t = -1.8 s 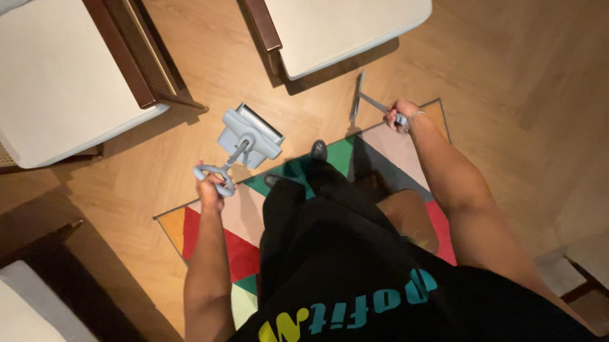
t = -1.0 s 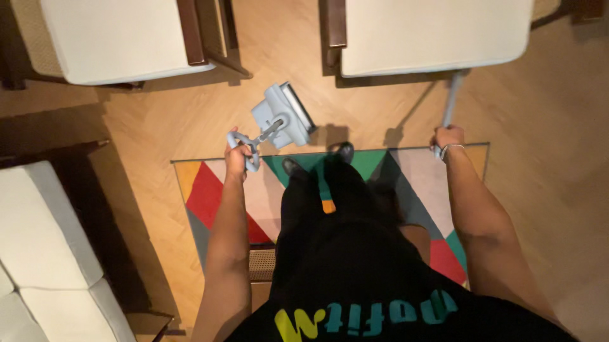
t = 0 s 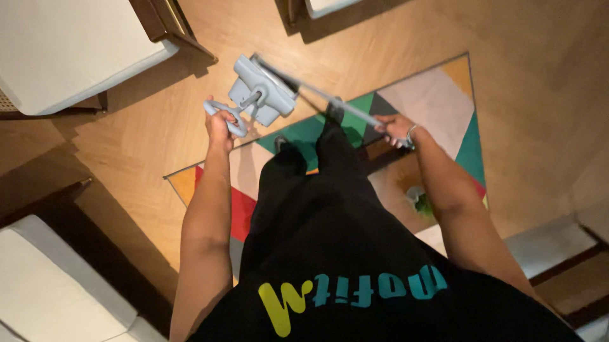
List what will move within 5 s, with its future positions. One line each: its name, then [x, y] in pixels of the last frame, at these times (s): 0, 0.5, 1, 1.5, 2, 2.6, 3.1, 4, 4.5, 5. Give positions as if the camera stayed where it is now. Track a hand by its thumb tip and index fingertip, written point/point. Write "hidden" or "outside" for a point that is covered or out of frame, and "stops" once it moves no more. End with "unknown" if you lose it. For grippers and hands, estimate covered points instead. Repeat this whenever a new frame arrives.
grey long-handled dustpan: [262, 92] [259, 106] [259, 104] [255, 104] [268, 115] [265, 115] [270, 107] [255, 111] stops
grey broom: [331, 100] [335, 115] [341, 108] [297, 118] [193, 124] [166, 106] [155, 122] [189, 171] stops
left hand: [230, 118]/[213, 97] [237, 133]/[228, 105] [216, 131]/[213, 117] [208, 139]/[199, 123] [215, 121]/[193, 102] [214, 114]/[188, 97] [212, 115]/[186, 100] [258, 181]/[243, 181] outside outside
right hand: [378, 128]/[372, 117] [346, 149]/[344, 147] [353, 144]/[356, 134] [308, 131]/[300, 136] [105, 166]/[154, 169] [63, 180]/[104, 168] [24, 212]/[68, 197] [376, 77]/[384, 71] outside outside

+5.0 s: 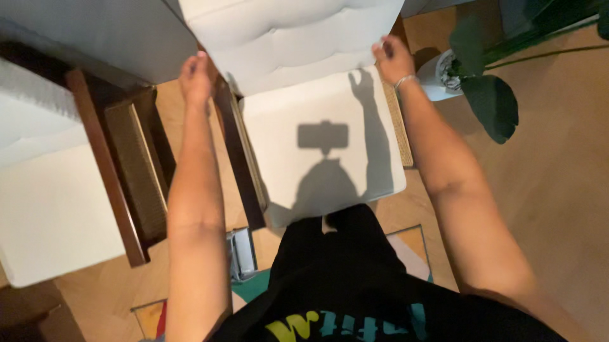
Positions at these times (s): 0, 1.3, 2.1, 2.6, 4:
grey broom: outside outside outside outside [325, 267]
white tufted back cushion: [293, 40] [285, 17] [293, 22] [293, 22] hidden
left hand: [202, 52]/[194, 55] outside [291, 129]/[276, 115] [213, 324]/[217, 318] [177, 330]/[168, 328]

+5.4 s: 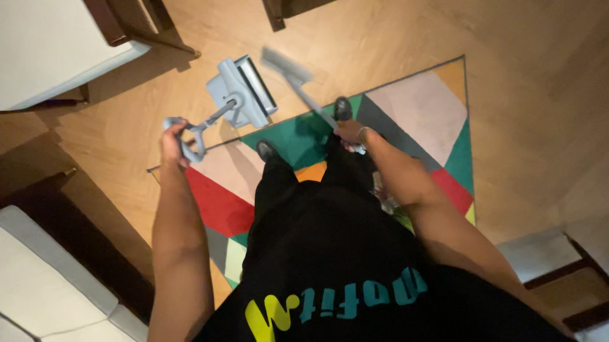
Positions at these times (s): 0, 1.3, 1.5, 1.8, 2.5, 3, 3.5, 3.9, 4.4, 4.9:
grey long-handled dustpan: [241, 94] [244, 98] [259, 87] [275, 75] [279, 69] [281, 69] [277, 68] [277, 66] [279, 67] [287, 76]
grey broom: [314, 105] [331, 105] [347, 63] [335, 29] [373, 76] [379, 9] [404, 46] [377, 38] [379, 52] [352, 84]
left hand: [183, 126]/[181, 118] [169, 133]/[172, 115] [191, 122]/[191, 105] [220, 107]/[217, 93] [245, 81]/[237, 68] [251, 74]/[241, 61] [235, 86]/[228, 73] [236, 88]/[227, 75] [234, 100]/[227, 83] [256, 90]/[251, 71]
right hand: [339, 130]/[337, 129] [347, 160]/[353, 160] [359, 124]/[371, 127] [353, 44]/[360, 49] [424, 97]/[429, 104] [396, 39]/[400, 30] [435, 78]/[433, 76] [386, 60]/[385, 50] [422, 84]/[417, 75] [404, 109]/[397, 102]

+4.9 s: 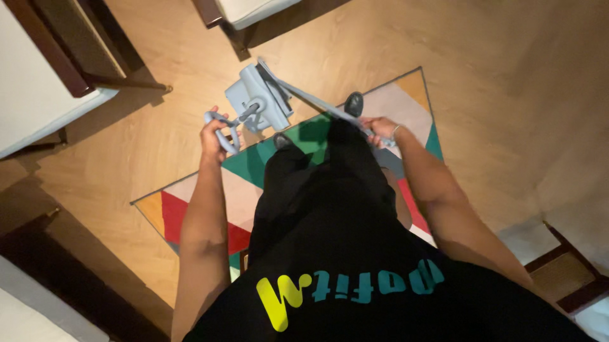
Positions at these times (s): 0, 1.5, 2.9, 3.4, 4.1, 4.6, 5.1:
grey long-handled dustpan: [259, 100] [342, 58] [298, 93] [278, 106] [266, 113] [335, 89] [431, 39]
grey broom: [319, 103] [409, 68] [399, 114] [322, 149] [306, 158] [412, 154] [503, 94]
left hand: [221, 122]/[216, 104] [298, 80]/[286, 65] [239, 100]/[242, 80] [239, 101]/[244, 83] [233, 103]/[241, 83] [296, 52]/[293, 30] [391, 13]/outside
right hand: [364, 124]/[357, 118] [418, 103]/[415, 95] [392, 144]/[389, 141] [337, 185]/[338, 175] [312, 199]/[313, 187] [394, 190]/[398, 183] [488, 131]/[488, 127]

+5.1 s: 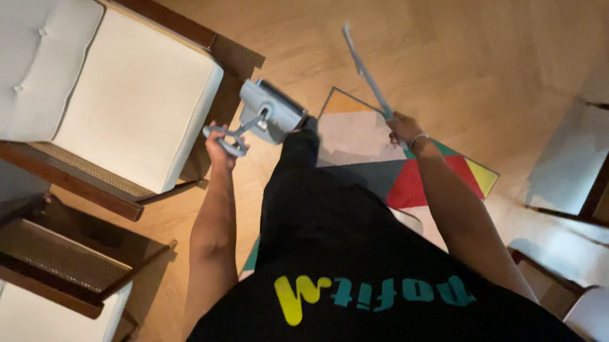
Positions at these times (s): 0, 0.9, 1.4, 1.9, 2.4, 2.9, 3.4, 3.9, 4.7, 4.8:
grey long-handled dustpan: [271, 112] [288, 56] [279, 63] [268, 63] [265, 41] [270, 40] [271, 63] [269, 73] [272, 65] [272, 66]
grey broom: [373, 87] [357, 51] [324, 7] [293, 11] outside outside outside [176, 2] outside outside
left hand: [221, 131]/[214, 119] [271, 85]/[260, 83] [263, 102]/[253, 105] [280, 107]/[269, 110] [290, 79]/[278, 90] [283, 73]/[273, 85] [304, 82]/[293, 95] [334, 80]/[320, 96] [310, 66]/[299, 84] [310, 69]/[298, 86]
right hand: [386, 123]/[389, 115] [378, 67]/[374, 64] [363, 20]/[353, 13] outside outside outside outside outside outside outside

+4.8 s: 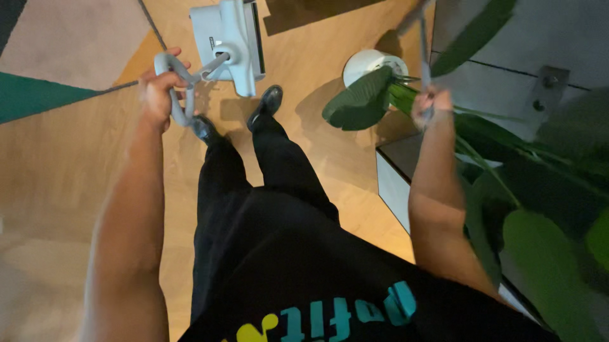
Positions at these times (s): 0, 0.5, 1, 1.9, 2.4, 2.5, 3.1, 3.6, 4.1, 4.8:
grey long-handled dustpan: [228, 46] [229, 41] [231, 57] [226, 102] [253, 127] [258, 129] [309, 167] [338, 173] [332, 175] [342, 187]
grey broom: [424, 55] [393, 45] [290, 110] [281, 160] [288, 162] [291, 170] [390, 191] [384, 172] [391, 196] [398, 193]
left hand: [178, 83]/[179, 51] [175, 80]/[178, 49] [179, 64]/[181, 39] [163, 108]/[164, 80] [196, 122]/[200, 98] [202, 122]/[205, 99] [253, 170]/[251, 148] [292, 188]/[289, 164] [293, 178]/[291, 156] [302, 210]/[296, 190]
right hand: [431, 96]/[424, 89] [379, 68]/[375, 72] [313, 154]/[312, 140] [300, 204]/[302, 188] [291, 198]/[293, 185] [304, 210]/[303, 200] [375, 222]/[368, 226] [380, 177]/[378, 178] [376, 228]/[370, 232] [401, 232]/[403, 220]

